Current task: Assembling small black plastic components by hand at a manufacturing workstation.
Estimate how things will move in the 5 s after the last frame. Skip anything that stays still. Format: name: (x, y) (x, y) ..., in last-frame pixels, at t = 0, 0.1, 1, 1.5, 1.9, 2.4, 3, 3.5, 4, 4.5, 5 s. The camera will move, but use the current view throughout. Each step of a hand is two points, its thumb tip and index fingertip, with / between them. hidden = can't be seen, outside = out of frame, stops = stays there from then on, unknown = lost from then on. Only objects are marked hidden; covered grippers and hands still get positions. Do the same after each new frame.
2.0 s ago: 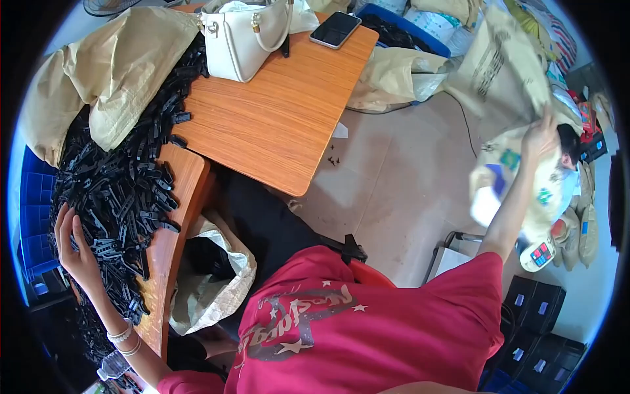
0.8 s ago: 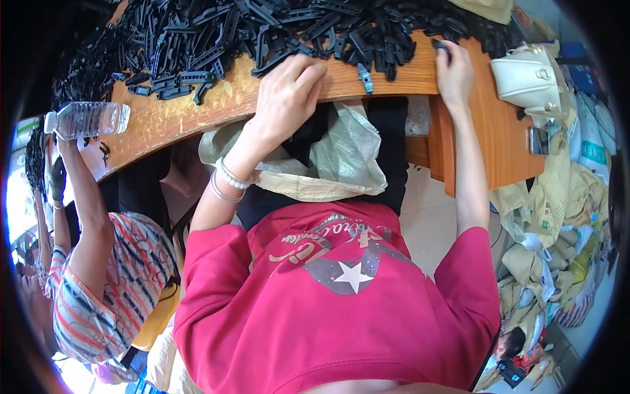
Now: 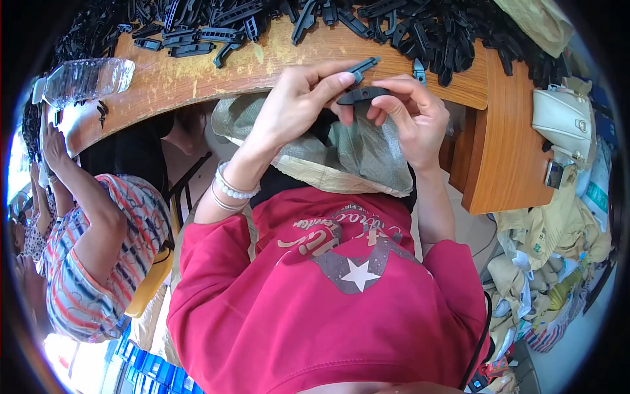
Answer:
short black plastic cap: hidden hidden (408, 81) (484, 88) hidden hidden (367, 101) (359, 115) (351, 125) hidden hidden
long black plastic lever: hidden hidden hidden (328, 30) (340, 76) (357, 89) (368, 84) (359, 102) (346, 118) hidden hidden
long black plastic lever: hidden hidden hidden hidden hidden hidden hidden hidden hidden (338, 40) (346, 79)
short black plastic cap: hidden hidden hidden hidden hidden hidden hidden hidden hidden (417, 37) (371, 95)
left hand: (352, 78)/(361, 67) (361, 93)/(367, 74) (318, 31)/(303, 19) (333, 49)/(310, 27) (352, 79)/(337, 66) (342, 62)/(347, 75) (357, 85)/(370, 80) (353, 128)/(356, 95) (350, 127)/(353, 95) (345, 60)/(329, 50) (346, 63)/(344, 67)
right hand: (376, 94)/(374, 85) (376, 96)/(376, 88) (401, 77)/(414, 72) (499, 95)/(470, 64) (567, 343)/(571, 317) unknown

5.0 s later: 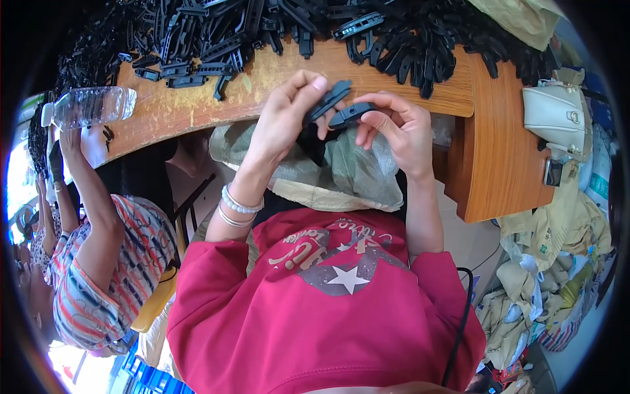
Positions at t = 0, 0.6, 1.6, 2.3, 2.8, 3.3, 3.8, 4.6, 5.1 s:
long black plastic lever: (328, 101) (352, 109) hidden hidden hidden hidden hidden hidden hidden
long black plastic lever: hidden hidden (362, 44) (344, 99) (356, 103) (342, 129) hidden hidden hidden
short black plastic cap: hidden hidden (425, 102) (359, 111) (361, 118) (350, 138) hidden hidden hidden
left hand: (327, 87)/(326, 90) (348, 134)/(349, 104) (355, 50)/(352, 43) (340, 96)/(354, 96) (359, 134)/(357, 103) (351, 149)/(349, 114) (305, 41)/(287, 49) (350, 103)/(358, 97) (348, 113)/(365, 108)
right hand: (362, 114)/(355, 104) (357, 125)/(369, 99) (422, 106)/(439, 81) (373, 111)/(372, 87) (367, 121)/(373, 102) (389, 120)/(396, 106) (430, 85)/(441, 76) (395, 124)/(379, 116) (393, 122)/(380, 119)

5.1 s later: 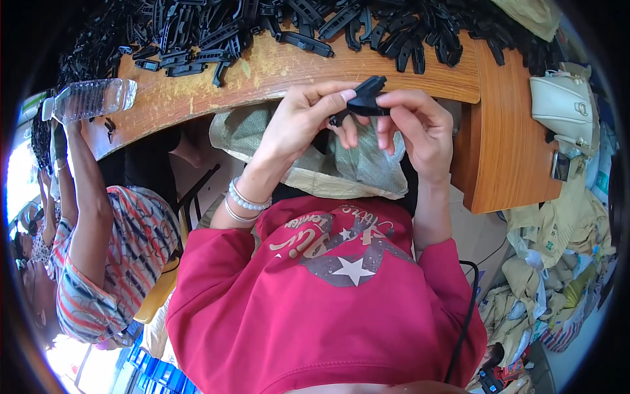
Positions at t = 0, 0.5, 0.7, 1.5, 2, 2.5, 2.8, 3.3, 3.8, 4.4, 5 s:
long black plastic lever: (359, 97) (354, 93) (361, 97) (362, 110) hidden hidden hidden hidden hidden hidden hidden
short black plastic cap: (369, 108) (366, 115) (369, 120) (361, 122) hidden hidden hidden hidden hidden hidden hidden
long black plastic lever: (305, 43) (305, 43) (305, 43) (305, 43) (308, 49) (350, 83) (359, 88) (348, 107) hidden hidden hidden
short black plastic cap: hidden hidden hidden hidden (422, 61) (372, 105) (364, 102) (355, 117) hidden hidden hidden
long black plastic lever: (340, 22) (340, 22) (340, 22) (340, 22) (340, 22) (340, 22) (340, 22) (340, 22) (341, 47) (342, 80) (360, 89)
short black plastic cap: hidden hidden hidden hidden hidden hidden hidden hidden (421, 64) (364, 92) (359, 102)
left hand: (349, 96)/(367, 92) (343, 96)/(358, 93) (352, 104)/(365, 99) (367, 135)/(362, 106) (311, 55)/(311, 43) (339, 66)/(354, 70) (365, 113)/(361, 90) (356, 138)/(353, 101) (342, 32)/(337, 14) (325, 61)/(337, 55) (374, 120)/(366, 80)
right hand: (396, 104)/(383, 101) (377, 119)/(366, 105) (376, 122)/(373, 105) (373, 121)/(385, 99) (416, 67)/(425, 57) (386, 107)/(384, 93) (372, 108)/(378, 95) (386, 96)/(393, 83) (412, 63)/(423, 57) (385, 91)/(374, 81) (385, 100)/(386, 95)

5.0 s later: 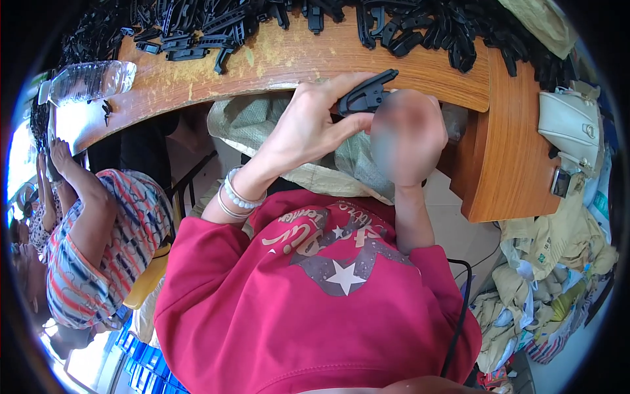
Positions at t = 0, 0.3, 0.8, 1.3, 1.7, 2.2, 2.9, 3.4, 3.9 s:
long black plastic lever: (366, 88) (365, 93) (344, 105) hidden hidden hidden hidden hidden hidden
short black plastic cap: (364, 100) (360, 106) (355, 113) hidden hidden hidden hidden hidden hidden
long black plastic lever: hidden hidden hidden (348, 29) (372, 65) (390, 89) (367, 113) (339, 109) hidden
short black plastic cap: (406, 43) (406, 43) (406, 43) (419, 52) (376, 85) (415, 96) (364, 124) (352, 115) hidden
left hand: (379, 120)/(373, 78) (371, 118)/(371, 78) (360, 119)/(354, 81) (348, 43)/(333, 47) (358, 71)/(369, 67) (400, 122)/(381, 109) (358, 136)/(365, 108) (364, 85)/(356, 58) (393, 24)/(386, 20)
right hand: (392, 101)/(393, 95) (386, 105)/(390, 94) (392, 83)/(398, 79) (414, 61)/(426, 53) (395, 88)/(395, 71) (426, 98)/(432, 83) (378, 127)/(386, 106) (400, 70)/(418, 57) (418, 62)/(423, 54)

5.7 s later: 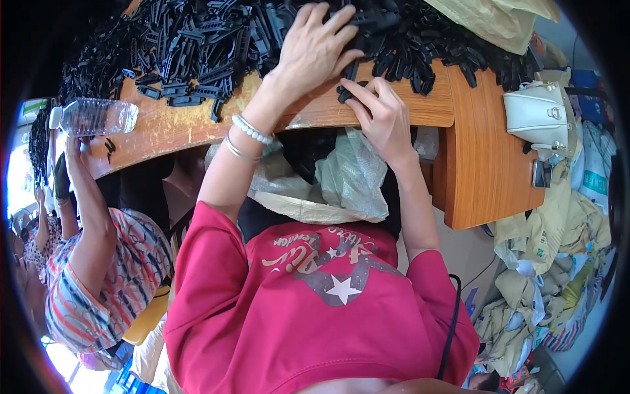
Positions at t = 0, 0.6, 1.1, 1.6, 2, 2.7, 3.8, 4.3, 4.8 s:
long black plastic lever: hidden hidden (350, 62) (322, 79) (349, 107) (345, 137) hidden hidden hidden
short black plastic cap: hidden (430, 63) (419, 67) (378, 107) (349, 126) (346, 147) hidden hidden hidden
long black plastic lever: hidden hidden hidden hidden hidden hidden hidden (370, 105) (363, 128)
short black plastic cap: hidden hidden hidden hidden hidden hidden (378, 107) (369, 124) (361, 137)
left hand: (358, 48)/(351, 26) (359, 79)/(361, 64) (360, 63)/(352, 54) (331, 72)/(329, 70) (338, 112)/(346, 113) (343, 160)/(344, 131) (358, 74)/(362, 65) (364, 116)/(366, 100) (356, 151)/(358, 124)
right hand: (354, 102)/(346, 84) (419, 61)/(426, 52) (417, 68)/(425, 55) (397, 102)/(386, 89) (359, 134)/(356, 120) (355, 151)/(359, 122) (371, 114)/(375, 97) (377, 128)/(386, 116) (368, 141)/(377, 120)

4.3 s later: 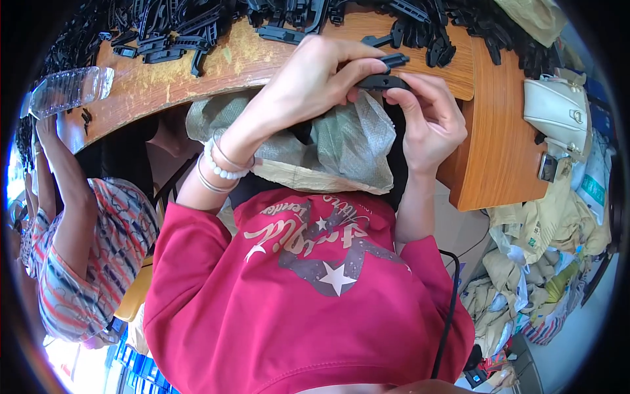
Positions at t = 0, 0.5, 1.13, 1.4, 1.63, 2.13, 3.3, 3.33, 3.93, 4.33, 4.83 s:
long black plastic lever: (379, 40) (379, 40) (368, 42) (379, 55) (387, 74) (366, 101) hidden hidden hidden hidden hidden
long black plastic lever: (386, 62) (375, 87) hidden hidden hidden hidden hidden hidden hidden hidden hidden
short black plastic cap: (382, 83) (372, 97) hidden hidden hidden hidden hidden hidden hidden hidden hidden
short black plastic cap: hidden hidden (445, 63) (386, 87) (386, 88) (363, 112) hidden hidden hidden hidden hidden
long black plastic lever: hidden hidden hidden hidden hidden hidden (393, 66) (392, 67) (347, 95) hidden hidden
short black plastic cap: hidden hidden hidden hidden hidden hidden (391, 78) (389, 80) (358, 101) hidden hidden
long black plastic lever: hidden hidden hidden hidden hidden hidden hidden hidden hidden (412, 0) (406, 46)
short black plastic cap: hidden hidden hidden hidden hidden hidden hidden hidden hidden (431, 42) (401, 66)
left hand: (378, 73)/(381, 56) (365, 113)/(370, 81) (364, 63)/(360, 53) (373, 64)/(375, 50) (381, 103)/(388, 70) (354, 128)/(357, 95) (377, 86)/(391, 55) (376, 87)/(390, 56) (383, 62)/(377, 41) (403, 2)/outside (399, 48)/(397, 47)
right hand: (391, 89)/(403, 77) (378, 102)/(392, 80) (445, 75)/(451, 69) (403, 94)/(402, 77) (394, 95)/(400, 83) (381, 110)/(385, 94) (394, 86)/(414, 55) (391, 89)/(409, 58) (446, 36)/(450, 30) (433, 46)/(435, 32) (411, 78)/(411, 62)

